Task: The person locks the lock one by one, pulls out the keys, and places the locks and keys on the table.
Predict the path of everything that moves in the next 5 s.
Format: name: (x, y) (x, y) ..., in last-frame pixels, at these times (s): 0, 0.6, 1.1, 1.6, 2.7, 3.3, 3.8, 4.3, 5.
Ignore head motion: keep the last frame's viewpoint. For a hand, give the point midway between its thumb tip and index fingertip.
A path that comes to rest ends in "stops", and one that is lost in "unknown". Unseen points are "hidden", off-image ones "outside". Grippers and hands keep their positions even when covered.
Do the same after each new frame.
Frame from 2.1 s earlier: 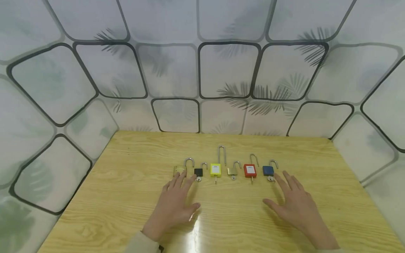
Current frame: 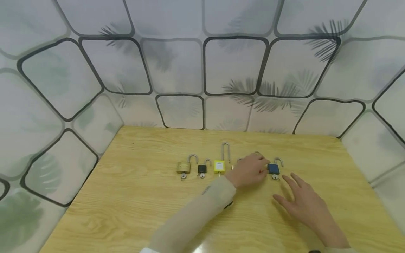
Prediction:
blue padlock: (273, 169) (275, 169) (273, 174) (273, 173) (273, 161) (250, 162) (238, 163) (239, 168) (242, 172)
small silver key with ring: (275, 176) (275, 177) (272, 182) (271, 182) (273, 170) (250, 172) (239, 174) (239, 178) (239, 182)
left hand: (268, 166) (275, 174) (272, 175) (269, 176) (273, 160) (249, 162) (237, 164) (238, 169) (241, 171)
right hand: (277, 185) (283, 183) (284, 183) (284, 183) (291, 177) (286, 171) (265, 162) (254, 157) (255, 160)

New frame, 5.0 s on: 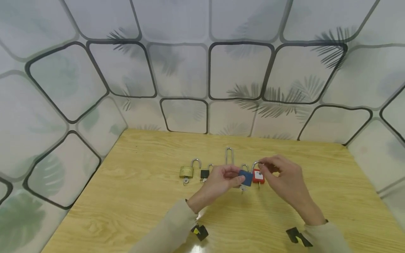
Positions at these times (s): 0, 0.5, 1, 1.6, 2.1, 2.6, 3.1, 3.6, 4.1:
blue padlock: (246, 178) (246, 184) (246, 185) (248, 187) (248, 187) (245, 185) stops
small silver key with ring: (242, 188) (246, 194) stops
left hand: (245, 177) (247, 185) (247, 186) (248, 187) (248, 186) (246, 184) stops
right hand: (259, 165) (257, 168) (253, 167) (247, 167) (247, 169) (247, 170) (249, 178) (247, 179) (246, 180)

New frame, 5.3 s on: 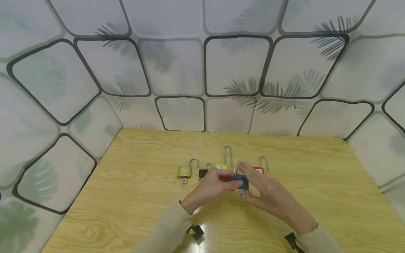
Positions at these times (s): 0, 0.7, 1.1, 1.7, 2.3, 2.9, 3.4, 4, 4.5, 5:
blue padlock: (242, 182) (233, 171) (234, 171) (234, 172) (233, 171) (214, 155) (214, 158) (216, 160) stops
small silver key with ring: (242, 193) (236, 181) (237, 181) (235, 183) (235, 182) (242, 182) (265, 178) (281, 184) stops
left hand: (242, 181) (234, 170) (235, 170) (235, 171) (234, 170) (213, 153) (214, 157) (215, 158) stops
right hand: (243, 179) (240, 186) (235, 185) (234, 185) (235, 184) (243, 187) (265, 180) (282, 185) stops

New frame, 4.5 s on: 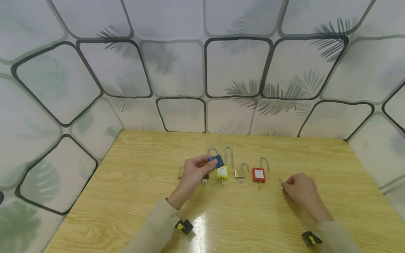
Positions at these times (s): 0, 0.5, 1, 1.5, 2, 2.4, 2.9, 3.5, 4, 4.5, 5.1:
blue padlock: (217, 162) (217, 163) (222, 166) (232, 170) (256, 171) (270, 167) (277, 168) (280, 168) stops
left hand: (216, 160) (217, 162) (221, 165) (232, 168) (257, 162) (273, 161) (281, 163) (285, 162) (282, 164) (282, 164) (257, 172)
right hand: (284, 187) (283, 186) (283, 185) (291, 178) (301, 180) (305, 180) stops

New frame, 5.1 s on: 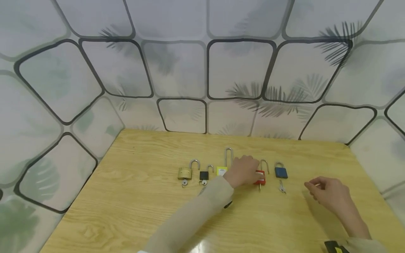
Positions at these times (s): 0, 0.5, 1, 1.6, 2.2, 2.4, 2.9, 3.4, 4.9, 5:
red padlock with white label: (260, 178) (259, 180) (259, 180) (262, 179) (263, 179) (264, 179) (267, 183) (266, 190) (258, 196) (258, 196)
silver key of red padlock: (259, 188) (260, 190) (260, 189) (261, 190) (261, 189) (261, 189) (262, 193) (260, 199) (253, 206) (253, 206)
left hand: (258, 175) (257, 181) (257, 181) (261, 180) (262, 178) (262, 180) (265, 182) (263, 188) (255, 193) (254, 193)
right hand: (306, 184) (299, 187) (298, 188) (297, 188) (294, 188) (293, 187) (290, 176) (285, 171) unknown

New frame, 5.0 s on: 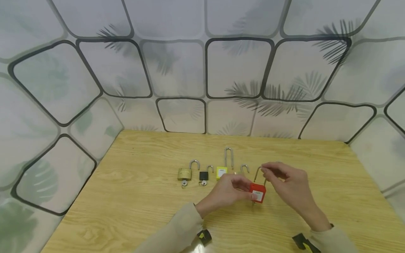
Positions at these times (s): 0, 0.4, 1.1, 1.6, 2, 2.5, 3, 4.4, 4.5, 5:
red padlock with white label: (258, 193) (256, 193) (255, 189) (250, 182) (245, 172) stops
silver key of red padlock: (253, 204) (252, 205) (252, 202) (249, 194) (249, 184) stops
left hand: (254, 191) (253, 191) (253, 188) (248, 181) (243, 171) (242, 172) (243, 173) (240, 169) stops
right hand: (262, 170) (261, 171) (258, 172) (258, 173) (257, 185) (252, 188) stops

